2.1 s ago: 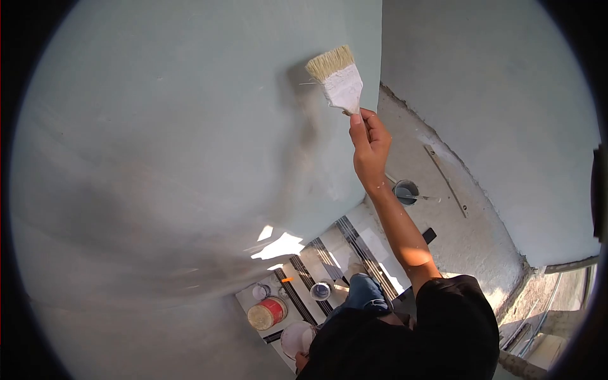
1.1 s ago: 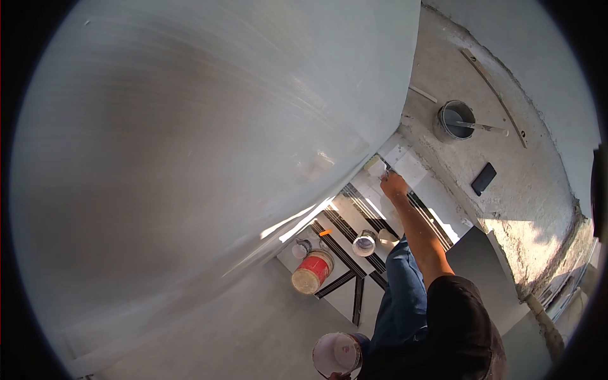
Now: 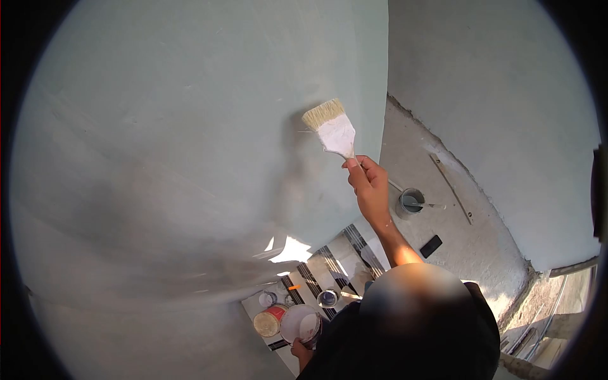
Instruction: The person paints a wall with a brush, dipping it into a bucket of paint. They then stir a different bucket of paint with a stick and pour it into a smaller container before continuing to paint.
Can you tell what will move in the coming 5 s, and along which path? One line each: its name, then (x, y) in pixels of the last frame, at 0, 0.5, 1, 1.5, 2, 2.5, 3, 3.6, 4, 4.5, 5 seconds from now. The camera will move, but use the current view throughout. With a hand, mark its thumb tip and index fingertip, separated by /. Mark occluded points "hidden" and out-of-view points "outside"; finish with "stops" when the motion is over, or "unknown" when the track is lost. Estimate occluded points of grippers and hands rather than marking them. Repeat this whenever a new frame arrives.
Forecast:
wide white paintbrush: (334, 132) (343, 206) (343, 210) (336, 174) (307, 32) (329, 151) (346, 213) (349, 223) (355, 253) (322, 203) (318, 274)
open paint bucket with blue label: (302, 326) (294, 356) (297, 365) (301, 341) (300, 343) (307, 357) (298, 377) (299, 365) (306, 323) (315, 280) (307, 274)
left hand: (300, 339)/(301, 339) (277, 351)/(278, 353) (265, 362)/(266, 365) (294, 350)/(294, 353) (307, 352)/(302, 352) (309, 355)/(304, 356) (293, 372)/(289, 374) (298, 374)/(297, 375) (299, 332)/(290, 335) (300, 290)/(289, 291) (297, 286)/(283, 283)
right hand: (349, 163)/(345, 172) (348, 218)/(351, 218) (345, 215)/(349, 220) (344, 188)/(345, 194) (337, 83)/(326, 99) (337, 170)/(338, 181) (350, 223)/(352, 226) (354, 232)/(354, 240) (366, 260)/(367, 265) (355, 219)/(355, 221) (330, 272)/(336, 266)

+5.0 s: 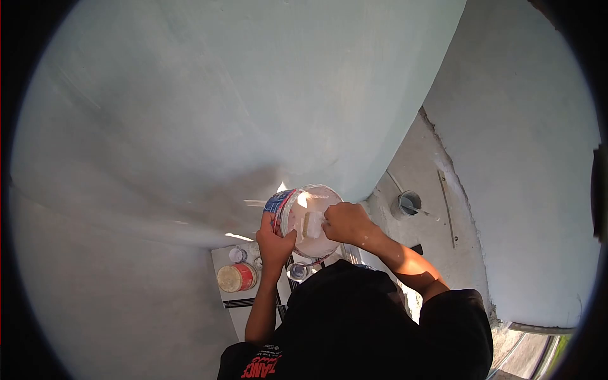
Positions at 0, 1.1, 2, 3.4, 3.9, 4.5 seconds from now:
wide white paintbrush: (315, 224) (347, 203) (421, 124) (393, 152) (423, 108) (429, 62)
open paint bucket with blue label: (306, 220) (314, 218) (280, 267) (272, 285) stops
left hand: (291, 230)/(280, 222) (292, 228)/(282, 226) (272, 274)/(263, 276) (273, 291)/(266, 291) (268, 295)/(273, 297) (270, 293)/(274, 296)
right hand: (328, 225)/(334, 223) (369, 213)/(369, 208) (430, 144)/(427, 147) (399, 163)/(400, 168) (430, 117)/(425, 124) (434, 85)/(425, 91)

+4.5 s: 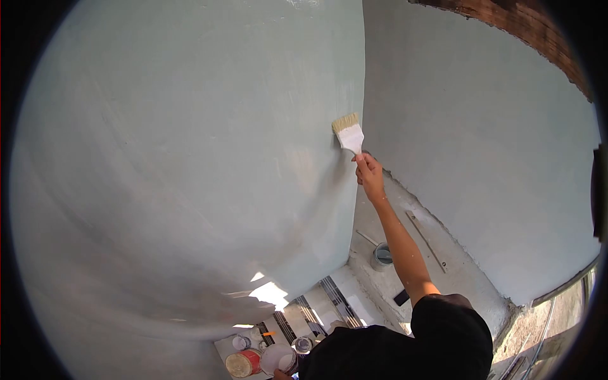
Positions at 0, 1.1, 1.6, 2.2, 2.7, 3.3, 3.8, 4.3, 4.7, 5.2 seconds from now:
wide white paintbrush: (350, 136) hidden hidden (307, 290) (312, 287) (286, 288) (289, 292) (306, 278) (311, 278) (311, 279)
open paint bucket with blue label: (279, 361) hidden hidden (298, 305) (297, 298) (298, 296) (303, 297) (297, 292) stops

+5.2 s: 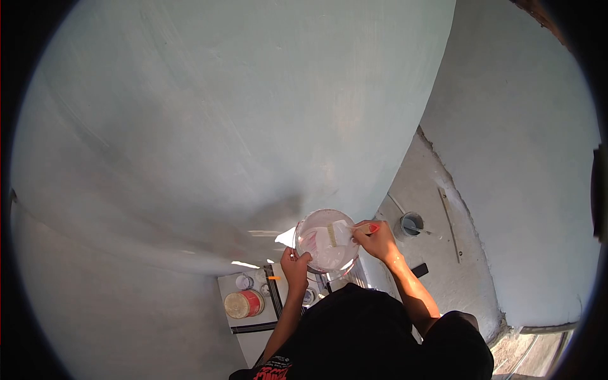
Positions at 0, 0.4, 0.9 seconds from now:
wide white paintbrush: (342, 233) (349, 227) (419, 101)
right hand: (355, 231)/(354, 230) (370, 221)/(364, 225) (460, 110)/(447, 112)

